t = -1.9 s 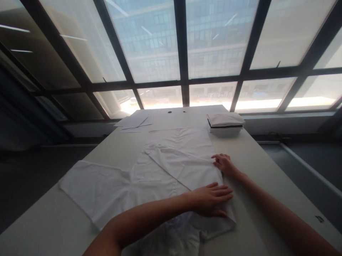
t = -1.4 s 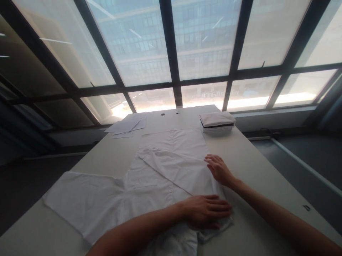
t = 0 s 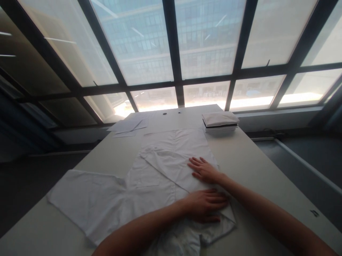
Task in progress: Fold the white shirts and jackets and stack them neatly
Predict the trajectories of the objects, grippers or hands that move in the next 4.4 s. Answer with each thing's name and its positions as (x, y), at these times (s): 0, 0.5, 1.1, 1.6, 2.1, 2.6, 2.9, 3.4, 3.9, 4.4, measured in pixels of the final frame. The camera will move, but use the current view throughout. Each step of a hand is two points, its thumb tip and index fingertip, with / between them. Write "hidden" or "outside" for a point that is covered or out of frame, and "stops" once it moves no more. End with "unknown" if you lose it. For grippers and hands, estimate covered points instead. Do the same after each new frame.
white hooded jacket: (174, 182) (175, 189) (173, 184) stops
left hand: (222, 222)/(231, 205) (196, 173)/(201, 167) (164, 155)/(163, 147) (159, 151)/(157, 145) (161, 151)/(158, 146) (188, 167)/(190, 158) (186, 166)/(190, 157) (182, 161)/(182, 153) (179, 158)/(176, 149) (161, 151)/(157, 147)
right hand: (193, 173)/(187, 163) (197, 167)/(192, 158) (197, 166)/(192, 157) (196, 167)/(192, 157) (191, 170)/(189, 160) stops

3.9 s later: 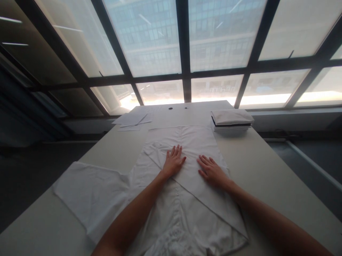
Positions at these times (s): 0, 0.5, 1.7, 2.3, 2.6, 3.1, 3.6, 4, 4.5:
left hand: (184, 157)/(182, 148) (166, 149)/(161, 144) (173, 152)/(170, 145) unknown
right hand: (200, 171)/(197, 160) (200, 171)/(197, 160) (201, 168)/(200, 158) (210, 163)/(211, 152) (204, 194)/(202, 177) (220, 207)/(211, 188) (220, 235)/(211, 203) (199, 220)/(189, 199) (196, 195)/(195, 177)

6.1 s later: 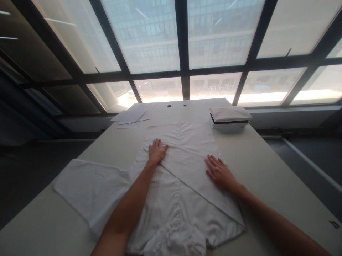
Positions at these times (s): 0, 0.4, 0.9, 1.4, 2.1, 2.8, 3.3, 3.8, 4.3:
white hooded jacket: (177, 178) (177, 179) (179, 180) (179, 183) (184, 181) (181, 183) (181, 186) (182, 184) (180, 189)
left hand: (166, 146)/(161, 141) (160, 144)/(155, 141) (169, 147)/(167, 141) (148, 153)/(150, 147) (73, 193)/(63, 192) (81, 176)/(71, 164) (169, 190)/(178, 179) (139, 193)/(133, 181) (158, 175)/(159, 172)

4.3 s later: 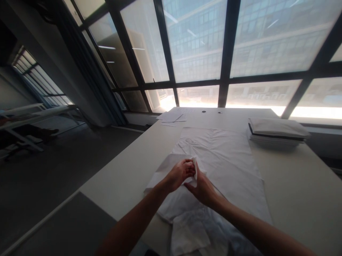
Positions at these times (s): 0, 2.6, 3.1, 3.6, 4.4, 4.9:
left hand: (192, 164)/(192, 162) (169, 196)/(173, 179) (157, 201)/(167, 191) (157, 200)/(167, 193) (177, 165)/(179, 159) (183, 166)/(180, 157)
right hand: (186, 183)/(191, 161) (232, 139)/(233, 139) unknown

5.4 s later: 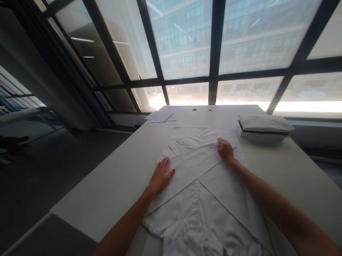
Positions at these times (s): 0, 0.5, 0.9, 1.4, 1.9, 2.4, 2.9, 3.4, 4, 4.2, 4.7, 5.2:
left hand: (174, 169)/(170, 159) (173, 168)/(170, 159) (173, 168)/(170, 159) (173, 169)/(172, 160) (165, 166)/(160, 158) (199, 168)/(199, 158) (193, 163)/(193, 153) stops
right hand: (219, 143)/(217, 138) (227, 140)/(230, 141) (234, 140)/(234, 140) (209, 152)/(209, 144) (215, 150)/(218, 142) (217, 149)/(220, 141) (191, 161)/(187, 153) (211, 151)/(211, 144) (220, 147)/(226, 140) stops

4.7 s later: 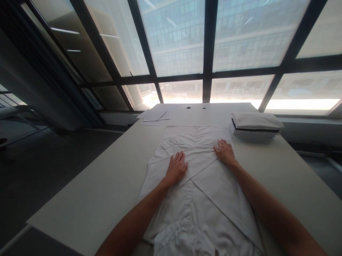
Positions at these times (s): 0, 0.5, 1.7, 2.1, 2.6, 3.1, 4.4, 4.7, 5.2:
white hooded jacket: (193, 181) (193, 181) (192, 181) (192, 180) (192, 180) (193, 176) (193, 169) stops
left hand: (186, 163)/(185, 154) (186, 163)/(185, 154) (151, 180)/(151, 169) (161, 186)/(167, 175) (166, 180)/(170, 169) (167, 176)/(171, 165) (158, 176)/(161, 165) (153, 156)/(155, 151) (151, 155)/(154, 151)
right hand: (215, 146)/(218, 141) (215, 147)/(218, 140) (215, 147)/(218, 141) (216, 146)/(218, 141) (218, 157)/(221, 150) (217, 161)/(219, 152) (235, 147)/(231, 143) (247, 150)/(242, 146) (241, 153)/(237, 150)

